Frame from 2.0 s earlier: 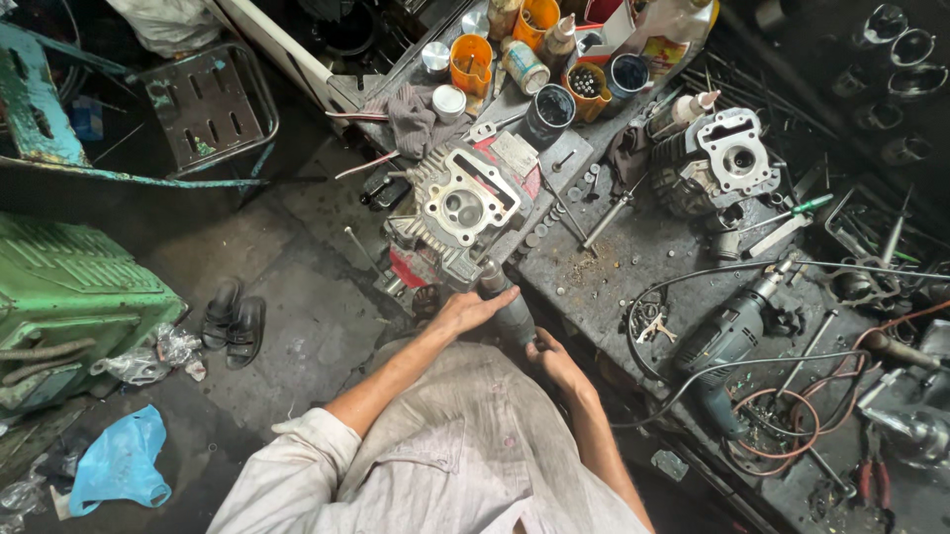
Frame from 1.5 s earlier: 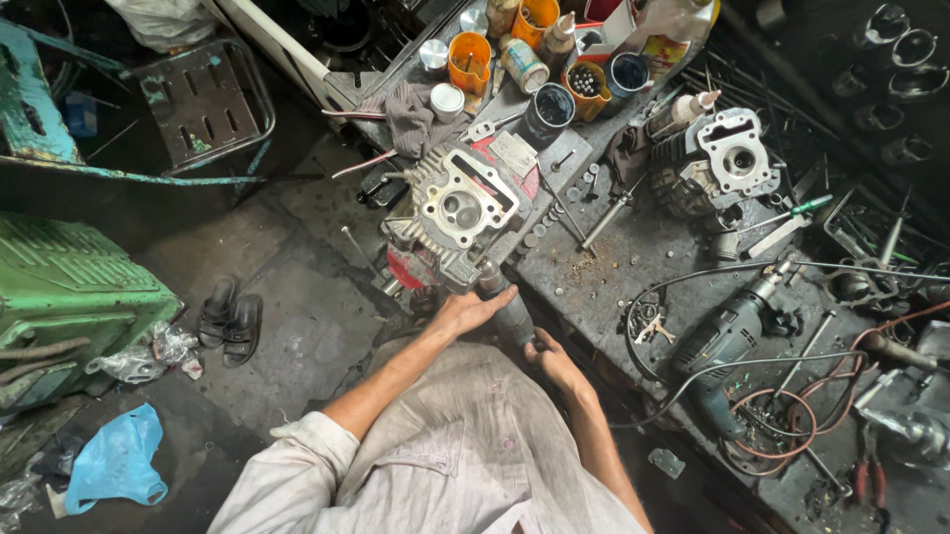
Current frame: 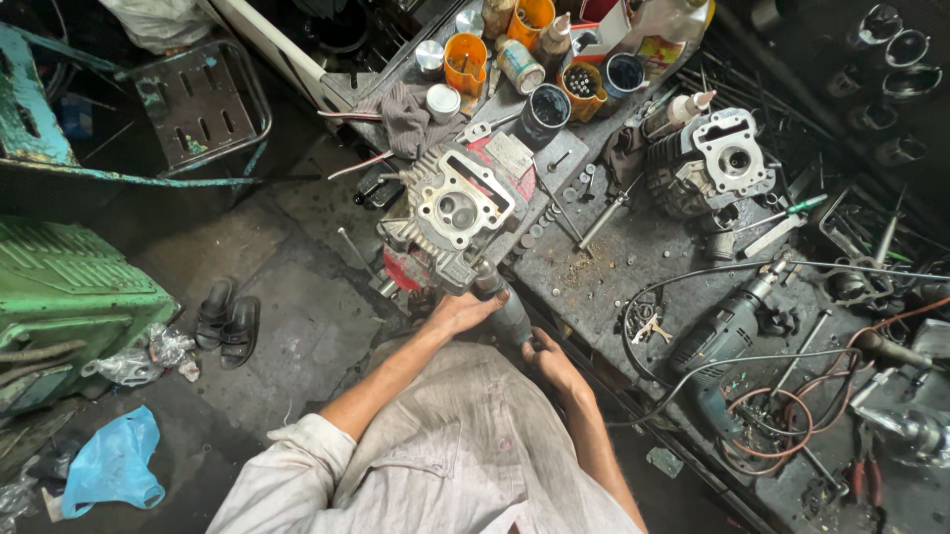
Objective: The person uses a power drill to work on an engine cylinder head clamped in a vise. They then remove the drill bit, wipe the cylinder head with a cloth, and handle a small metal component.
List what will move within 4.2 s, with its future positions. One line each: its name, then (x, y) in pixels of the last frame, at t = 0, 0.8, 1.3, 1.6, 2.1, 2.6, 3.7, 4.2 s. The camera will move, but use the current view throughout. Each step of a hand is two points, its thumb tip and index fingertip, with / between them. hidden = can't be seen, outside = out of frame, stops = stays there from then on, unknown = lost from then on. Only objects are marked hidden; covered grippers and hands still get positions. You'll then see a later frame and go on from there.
left hand: (512, 295)/(496, 279) (514, 295)/(498, 281) (513, 296)/(487, 301) (514, 296)/(491, 290) (516, 295)/(496, 290) (518, 293)/(498, 281) stops

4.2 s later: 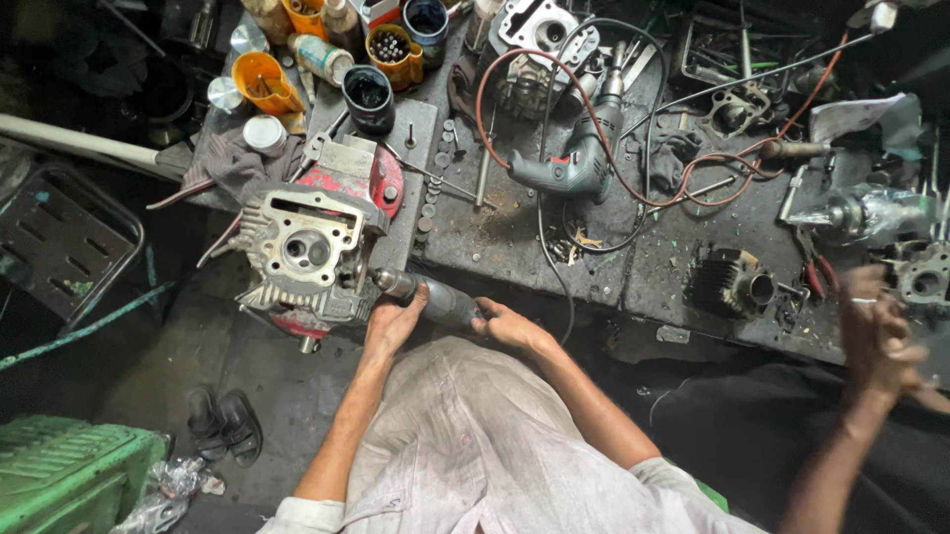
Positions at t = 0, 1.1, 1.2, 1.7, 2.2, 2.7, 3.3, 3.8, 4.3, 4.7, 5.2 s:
left hand: (429, 283)/(411, 281) (426, 288)/(414, 286) (426, 288)/(411, 283) (425, 291)/(415, 291) (427, 291)/(405, 279) (429, 292)/(415, 299) (428, 297)/(405, 277) (430, 294)/(406, 272) (431, 292)/(400, 265) stops
right hand: (469, 322)/(469, 298) (465, 325)/(466, 301) (462, 326)/(465, 299) (464, 327)/(465, 306) (460, 332)/(461, 305) (464, 331)/(463, 307) (465, 327)/(462, 310) (453, 302)/(456, 299) (460, 324)/(459, 306) stops

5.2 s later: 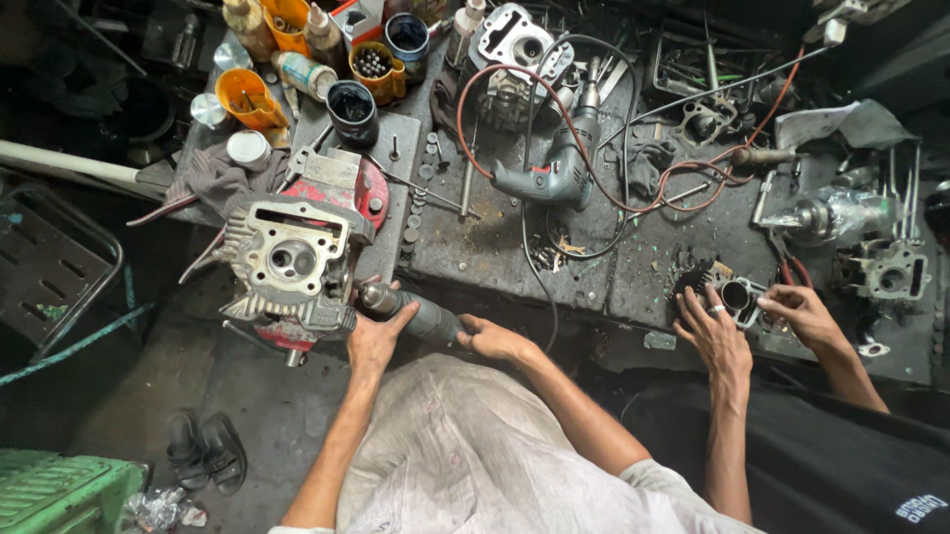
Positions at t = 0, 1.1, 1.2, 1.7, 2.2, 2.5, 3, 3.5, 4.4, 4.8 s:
gray power drill: (429, 319) (429, 317) (429, 317) (429, 318) (429, 318) (428, 318) (425, 319) (423, 321) (429, 320) (470, 303)
left hand: (418, 306)/(385, 280) (415, 301)/(374, 274) (415, 301)/(376, 274) (414, 299)/(376, 273) (411, 298)/(375, 274) (410, 299)/(374, 276) (410, 300)/(372, 277) (407, 301)/(371, 281) (412, 301)/(382, 281) (459, 300)/(421, 259)
right hand: (451, 336)/(448, 317) (448, 335)/(446, 315) (447, 334)/(444, 316) (447, 334)/(443, 314) (448, 336)/(446, 315) (447, 337)/(442, 319) (448, 338)/(450, 320) (446, 341)/(445, 324) (456, 340)/(463, 318) (486, 366)/(473, 324)

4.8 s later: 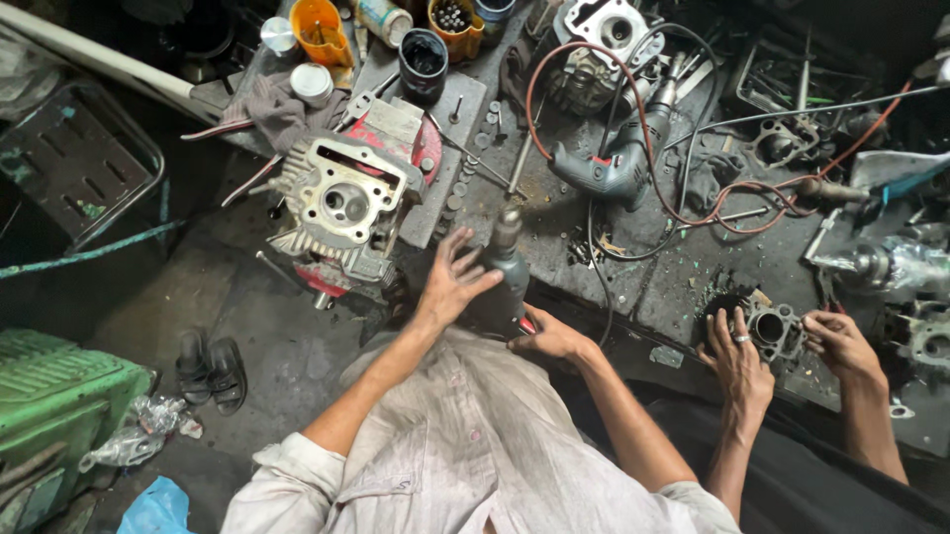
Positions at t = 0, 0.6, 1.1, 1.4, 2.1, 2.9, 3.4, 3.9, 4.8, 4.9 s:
gray power drill: (502, 282) (551, 220) stops
dark brown cloth: (518, 71) (518, 71) (518, 71) (518, 71) (518, 71) (518, 71) (518, 71) (516, 72) (570, 167) (536, 210)
metal engine valve: hidden hidden hidden hidden hidden hidden hidden hidden (213, 328) (269, 313)
left hand: (497, 276)/(465, 228) (424, 312)/(425, 300) (400, 303)/(403, 293) (401, 308)/(404, 298) (372, 356)/(379, 332) (320, 228)/(327, 182) (247, 202)/(254, 173) unknown
right hand: (508, 347)/(501, 303) (545, 266)/(559, 239) (393, 238)/(400, 244) (412, 278)/(418, 284) (433, 180)/(434, 167) (422, 226)/(403, 223) (418, 221)/(404, 212) (492, 102)/(496, 65) (700, 152)/(662, 121) (597, 182)/(558, 166)

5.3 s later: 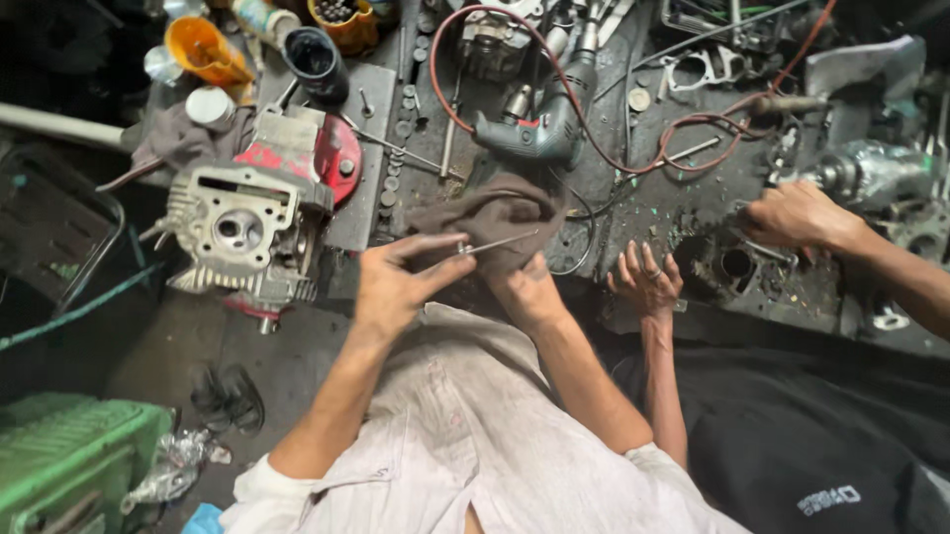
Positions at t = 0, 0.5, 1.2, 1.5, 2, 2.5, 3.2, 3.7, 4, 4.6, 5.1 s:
dark brown cloth: (497, 217) (516, 244) (470, 264) (433, 339) (374, 456) (323, 441) (385, 350) (315, 343) (364, 337) (354, 343) (380, 302)
metal engine valve: (490, 245) (495, 270) (422, 354) (413, 405) (351, 474) hidden hidden hidden hidden (358, 393) (368, 381)
left hand: (464, 269)/(457, 242) (482, 304)/(466, 278) (378, 414)/(365, 382) (360, 470)/(345, 444) outside outside/(220, 518) (210, 513)/(185, 504) (256, 452)/(241, 439) (300, 435)/(293, 411) (304, 459)/(283, 479) (323, 478)/(330, 495)
right hand: (504, 254)/(486, 221) (550, 231)/(532, 222) (468, 300)/(474, 307) (387, 431)/(366, 402) (339, 433)/(330, 424) (291, 471)/(277, 462) (353, 376)/(335, 366) (344, 324)/(333, 309) (383, 325)/(376, 312) (333, 389)/(345, 375) (395, 308)/(380, 291)

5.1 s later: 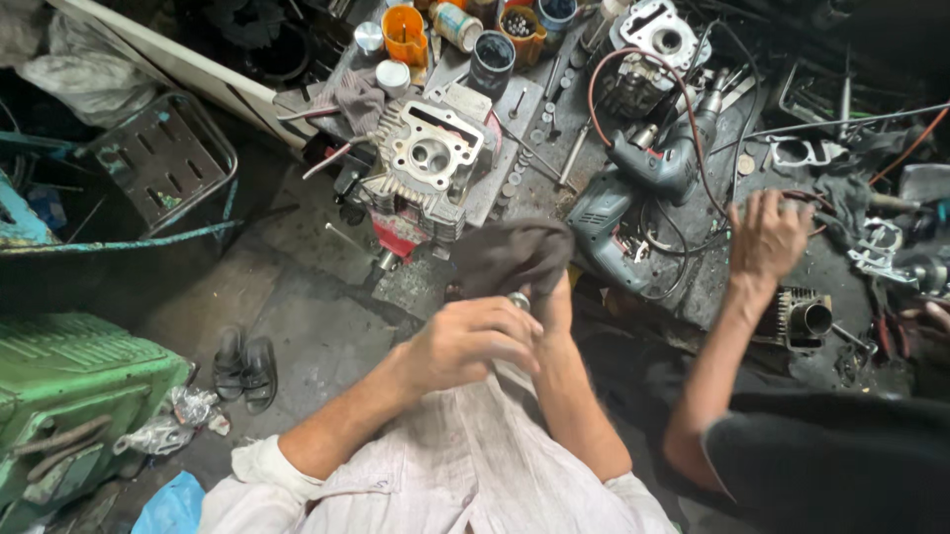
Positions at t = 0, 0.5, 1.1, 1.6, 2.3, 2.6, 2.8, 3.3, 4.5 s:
dark brown cloth: (512, 258) (520, 210) (571, 196) (598, 268) (525, 305) (509, 221) (435, 149) (446, 144) (443, 144)
metal engine valve: (518, 303) (507, 238) (483, 151) (467, 94) (461, 97) (461, 97) (461, 97) (461, 97) hidden
left hand: (500, 351)/(525, 353) (516, 257)/(504, 254) (540, 272)/(569, 269) (481, 80)/(482, 62) (489, 281)/(488, 268) (473, 302)/(479, 286) (469, 318)/(475, 304) (427, 330)/(435, 322) (392, 367)/(398, 343)
right hand: (542, 256)/(530, 239) (517, 263)/(547, 212) (588, 216)/(603, 192) (869, 305)/(831, 265) (832, 274)/(782, 252) (514, 238)/(504, 187) (438, 200)/(445, 173) (462, 176)/(441, 158) (468, 167)/(451, 145)

